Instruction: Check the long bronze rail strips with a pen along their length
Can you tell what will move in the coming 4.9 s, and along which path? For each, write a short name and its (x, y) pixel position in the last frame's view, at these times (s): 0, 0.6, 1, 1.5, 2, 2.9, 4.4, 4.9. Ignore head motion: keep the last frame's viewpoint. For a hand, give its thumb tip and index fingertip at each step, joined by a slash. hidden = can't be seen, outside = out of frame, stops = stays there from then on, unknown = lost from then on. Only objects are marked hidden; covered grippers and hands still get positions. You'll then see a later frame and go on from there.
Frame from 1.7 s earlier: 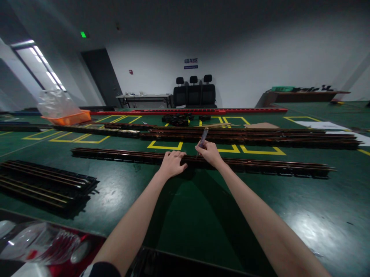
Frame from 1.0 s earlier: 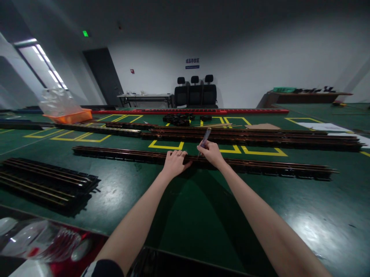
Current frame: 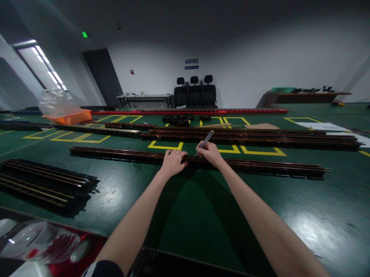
long bronze and black rail strip: (186, 160) (183, 160) (182, 160) (179, 160) (179, 161) (179, 160) (175, 160) (169, 159)

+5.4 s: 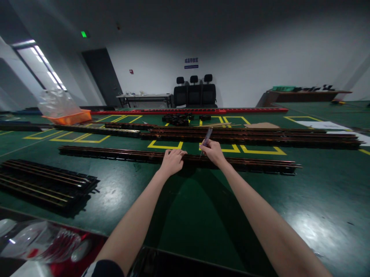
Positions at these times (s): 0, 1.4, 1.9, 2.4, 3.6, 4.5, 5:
long bronze and black rail strip: (168, 158) (165, 158) (164, 158) (165, 158) (160, 158) (156, 158) (155, 158)
left hand: (181, 159)/(187, 154) (180, 159)/(187, 155) (187, 162)/(187, 155) (190, 161)/(187, 156) (186, 160)/(190, 155) (181, 159)/(188, 154) (180, 159)/(189, 155)

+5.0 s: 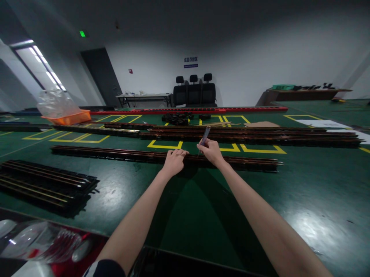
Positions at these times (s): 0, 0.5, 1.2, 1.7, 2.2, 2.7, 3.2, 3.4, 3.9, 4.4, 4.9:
long bronze and black rail strip: (155, 158) (153, 158) (154, 158) (153, 157) (152, 157) (148, 156) (146, 156) stops
left hand: (180, 159)/(189, 154) (180, 159)/(187, 154) (190, 160)/(187, 155) (189, 159)/(188, 155) (187, 160)/(188, 155) (183, 159)/(188, 153) (180, 158)/(186, 154) (180, 159)/(186, 154) (186, 161)/(186, 154) (192, 161)/(186, 154) (192, 160)/(186, 155)

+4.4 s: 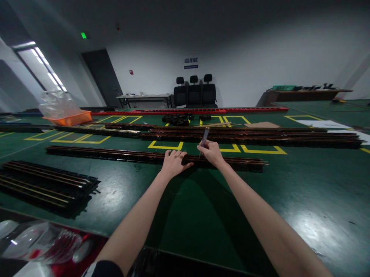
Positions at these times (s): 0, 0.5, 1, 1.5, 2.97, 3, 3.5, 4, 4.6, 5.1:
translucent pen: (205, 138) (206, 139) (209, 139) (210, 139) (221, 144) (221, 144) (223, 143) (222, 144) (226, 145) (225, 145)
long bronze and black rail strip: (146, 157) (145, 157) (143, 158) (141, 157) (133, 156) (133, 156) (135, 156) (134, 156) (133, 157) (131, 157)
left hand: (193, 162)/(187, 155) (193, 161)/(186, 156) (190, 161)/(185, 155) (188, 160)/(186, 155) (187, 160)/(187, 155) (187, 160)/(187, 155) (188, 160)/(187, 155) (188, 160)/(187, 155) (187, 159)/(192, 155) (183, 160)/(192, 155)
right hand: (197, 146)/(200, 149) (198, 146)/(201, 149) (200, 148)/(201, 149) (202, 148)/(203, 150) (209, 149)/(209, 153) (209, 149)/(210, 153) (213, 148)/(213, 153) (211, 149)/(213, 153) stops

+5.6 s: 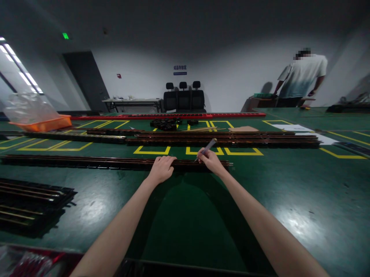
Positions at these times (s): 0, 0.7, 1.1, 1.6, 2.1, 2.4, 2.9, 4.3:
long bronze and black rail strip: (110, 163) (111, 163) (111, 164) (108, 163) (104, 162) stops
left hand: (172, 165)/(177, 159) (178, 166)/(177, 160) (179, 165)/(177, 160) (177, 164)/(179, 159) (172, 164)/(179, 159) (170, 163)/(178, 158) (170, 163)/(177, 158) (182, 165)/(177, 160)

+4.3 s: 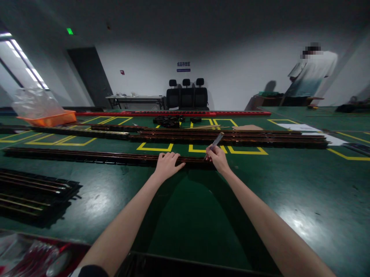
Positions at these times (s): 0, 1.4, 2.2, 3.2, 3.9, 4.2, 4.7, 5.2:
translucent pen: (215, 143) (216, 144) (213, 142) (225, 142) (203, 161) (193, 167) stops
long bronze and black rail strip: (106, 158) (100, 158) (101, 158) (104, 157) (107, 158) (111, 158) (119, 158) (123, 159)
left hand: (185, 163)/(180, 157) (177, 160)/(180, 157) (176, 161)/(179, 156) (176, 161)/(176, 155) (168, 162)/(165, 156) (179, 163)/(174, 156) (182, 163)/(179, 154) (182, 162)/(178, 154)
right hand: (205, 147)/(206, 152) (205, 149)/(206, 154) (205, 148)/(207, 154) (218, 146)/(219, 153) (201, 154)/(196, 153) (190, 163)/(192, 161) (198, 161)/(194, 158) (194, 163)/(195, 159)

